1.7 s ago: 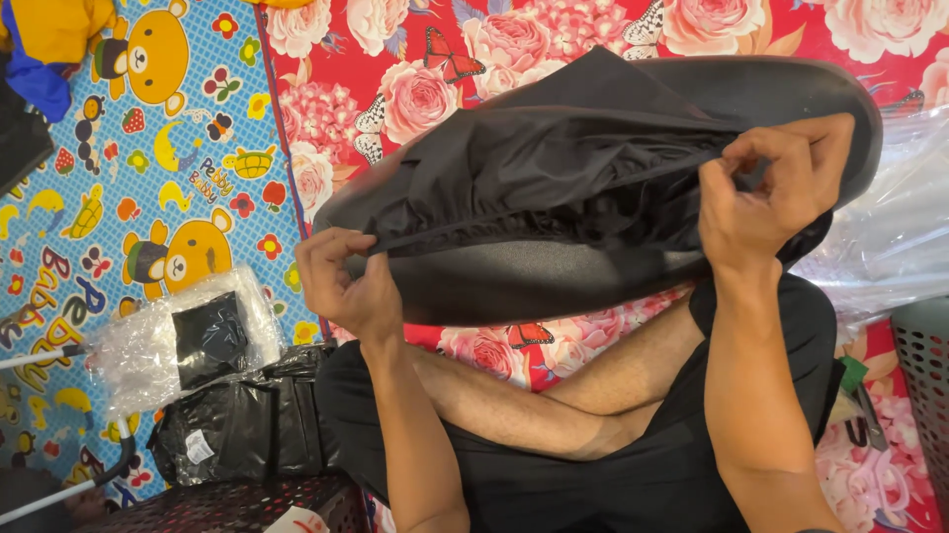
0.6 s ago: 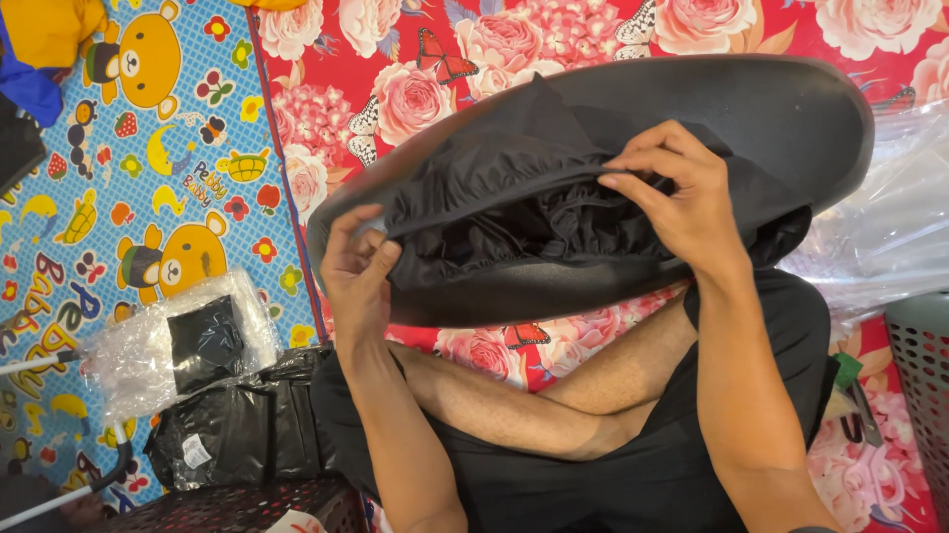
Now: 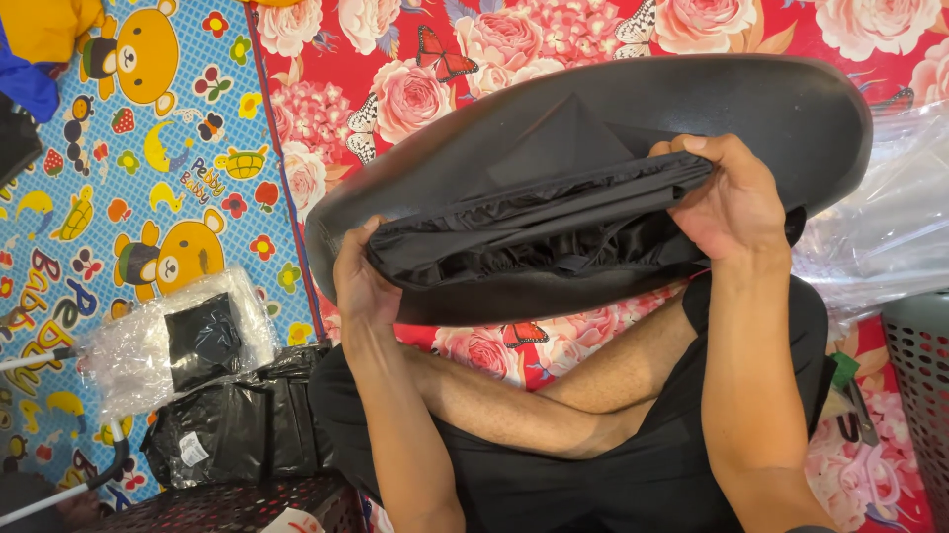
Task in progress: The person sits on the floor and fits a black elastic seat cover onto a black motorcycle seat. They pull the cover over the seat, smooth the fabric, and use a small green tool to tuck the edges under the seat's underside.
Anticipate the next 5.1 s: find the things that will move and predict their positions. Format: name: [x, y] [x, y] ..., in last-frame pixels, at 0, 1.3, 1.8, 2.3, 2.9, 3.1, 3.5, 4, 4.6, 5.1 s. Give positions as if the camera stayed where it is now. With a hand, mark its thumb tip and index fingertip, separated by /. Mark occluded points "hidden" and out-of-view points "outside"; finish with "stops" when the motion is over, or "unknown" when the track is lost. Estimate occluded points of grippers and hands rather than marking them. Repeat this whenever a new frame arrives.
black elastic seat cover: [546, 215] [564, 167] [543, 164] [535, 169] [543, 166] [551, 162] [569, 152] [575, 163] [565, 171] [532, 179]
left hand: [373, 224]/[384, 225] [402, 234]/[379, 252] [326, 223]/[337, 218] [308, 228]/[327, 213] [349, 229]/[362, 232] [352, 230]/[326, 242] [398, 259]/[383, 222] [360, 233]/[370, 267] [331, 236]/[331, 270] [332, 251]/[325, 240]
right hand: [693, 143]/[712, 174] [563, 194]/[572, 200] [554, 213]/[552, 230] [585, 210]/[576, 249] [586, 192]/[588, 231] [574, 200]/[588, 203] [591, 198]/[586, 195] [613, 185]/[627, 217] [622, 176]/[638, 213] [568, 216]/[571, 216]

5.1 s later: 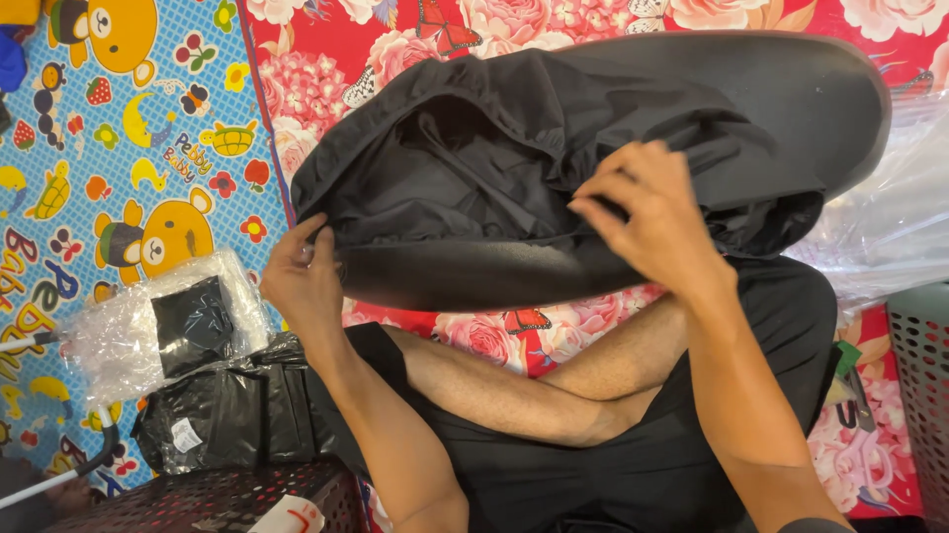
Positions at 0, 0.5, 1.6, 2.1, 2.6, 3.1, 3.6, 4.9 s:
black elastic seat cover: [541, 160] [513, 161] [292, 40] [524, 166] [524, 154] [532, 192] [470, 128] [569, 177]
left hand: [328, 234]/[321, 222] [348, 203]/[350, 185] outside [220, 264]/[219, 275] [150, 318]/[164, 284] [260, 291]/[277, 288] [180, 254]/[206, 250] [303, 231]/[308, 236]
right hand: [580, 199]/[583, 200] [723, 202]/[702, 140] outside [919, 66]/[911, 63] outside/[921, 7] outside/[908, 59] outside [856, 48]/[860, 40]

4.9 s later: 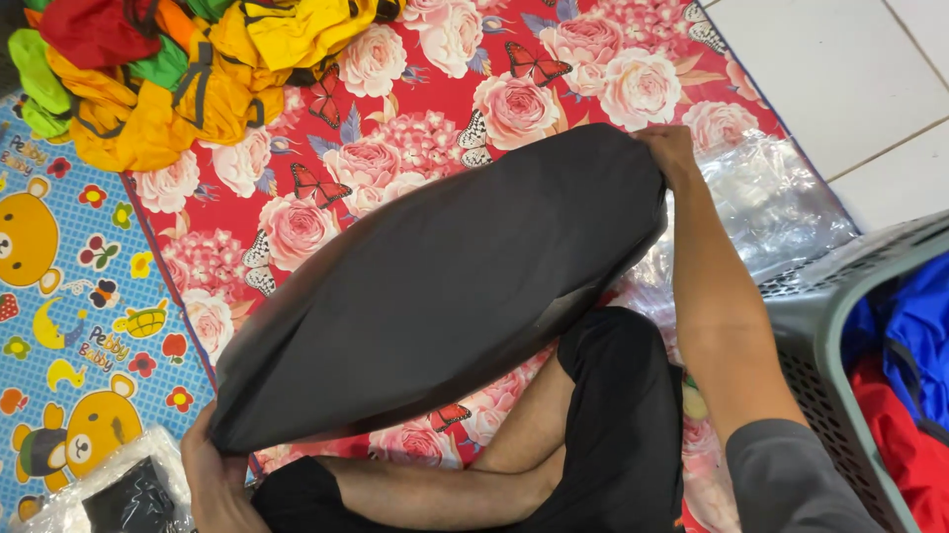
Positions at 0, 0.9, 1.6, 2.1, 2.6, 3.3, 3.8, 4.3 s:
black elastic seat cover: [445, 289] [446, 286] [441, 289] [431, 289] [461, 292] [415, 299] [395, 313] [386, 325]
left hand: [221, 399]/[227, 402] [226, 392]/[228, 402] [206, 394]/[211, 392] [205, 383]/[204, 390] [222, 406]/[229, 402] [224, 387]/[226, 388] [238, 366]/[231, 379] [243, 433]/[240, 439]
right hand: [630, 141]/[631, 134] [658, 145]/[636, 142] [645, 147]/[628, 141] [637, 154]/[637, 150] [648, 180]/[638, 175] [585, 194]/[596, 193] [540, 237]/[550, 236] [540, 241]/[549, 241]

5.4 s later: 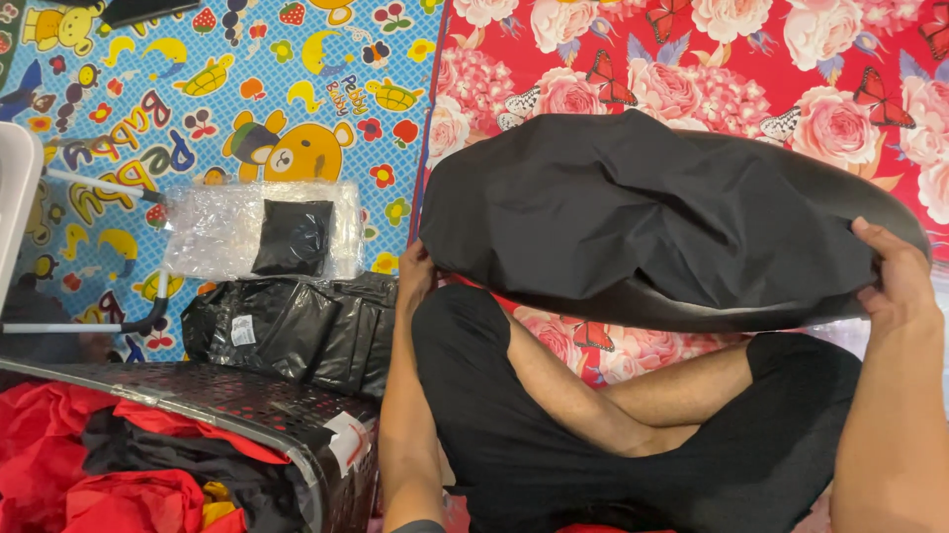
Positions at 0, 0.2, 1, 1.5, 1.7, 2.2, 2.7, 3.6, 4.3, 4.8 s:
black elastic seat cover: [638, 219] [634, 213] [659, 238] [641, 228] [690, 234] [716, 233] [758, 229] [725, 229] [723, 226] [712, 233]
left hand: [443, 250]/[441, 230] [431, 258]/[439, 246] [396, 250]/[392, 245] [689, 198]/[696, 190] [886, 155]/[864, 158] [927, 206]/[899, 205] outside/[931, 195] [928, 216]/[921, 209] [931, 191]/[903, 184] [924, 195]/[902, 182]
right hand: [854, 219]/[860, 227] [847, 217]/[853, 225] [923, 259]/[924, 254] [916, 232]/[922, 240] [923, 244]/[924, 250] [907, 264]/[902, 274] [948, 291]/[944, 297] [945, 276]/[936, 286] outside outside

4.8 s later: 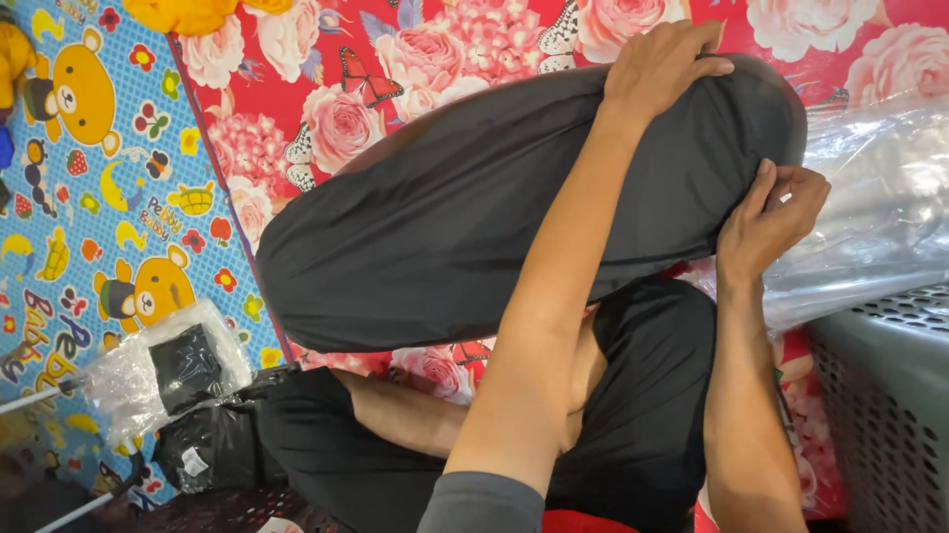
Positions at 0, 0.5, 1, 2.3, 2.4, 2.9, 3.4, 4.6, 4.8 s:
black elastic seat cover: [512, 219] [499, 222] [478, 246] [460, 246] [457, 242] [447, 259] [460, 229] [461, 227] [440, 254]
left hand: [729, 64]/[698, 58] [731, 68]/[722, 46] [710, 118]/[706, 95] [705, 230]/[729, 195] [708, 233]/[732, 193] [724, 232]/[741, 186] [726, 216]/[745, 177] [722, 235]/[740, 190] [727, 230]/[742, 185]
right hand: [777, 161]/[777, 183] [775, 166]/[771, 183] [703, 173]/[728, 171] [750, 213]/[733, 186] [737, 235]/[742, 193] [422, 310]/[383, 283] [659, 141]/[696, 92] [559, 139]/[567, 86] [424, 284]/[389, 238]

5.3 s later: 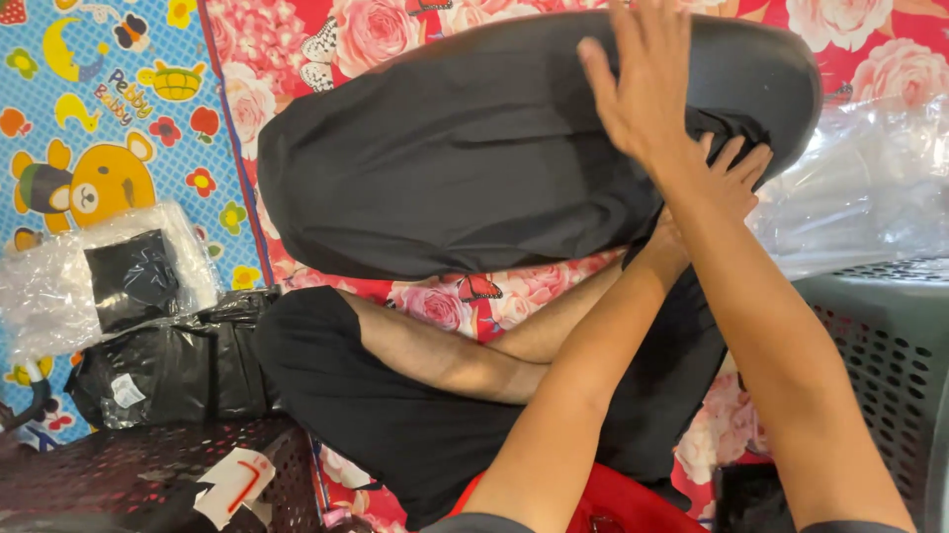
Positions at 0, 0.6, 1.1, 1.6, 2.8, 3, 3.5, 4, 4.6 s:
small green tool: hidden hidden [752, 342] hidden [632, 169] [674, 142] [695, 119] [596, 231] [551, 138]
left hand: [755, 197]/[770, 154] [747, 196]/[768, 156] [751, 191]/[766, 157] [748, 188]/[763, 157] [685, 169]/[685, 140] [730, 135]/[709, 122] [726, 161]/[752, 148] [760, 182]/[785, 154] [764, 184]/[788, 153]
right hand: [588, 42]/[607, 4] [592, 144]/[592, 92] [490, 241]/[473, 174] [773, 297]/[785, 291] [661, 149]/[736, 147] [685, 158]/[740, 125] [699, 129]/[697, 115] [606, 237]/[598, 225] [558, 159]/[556, 155]

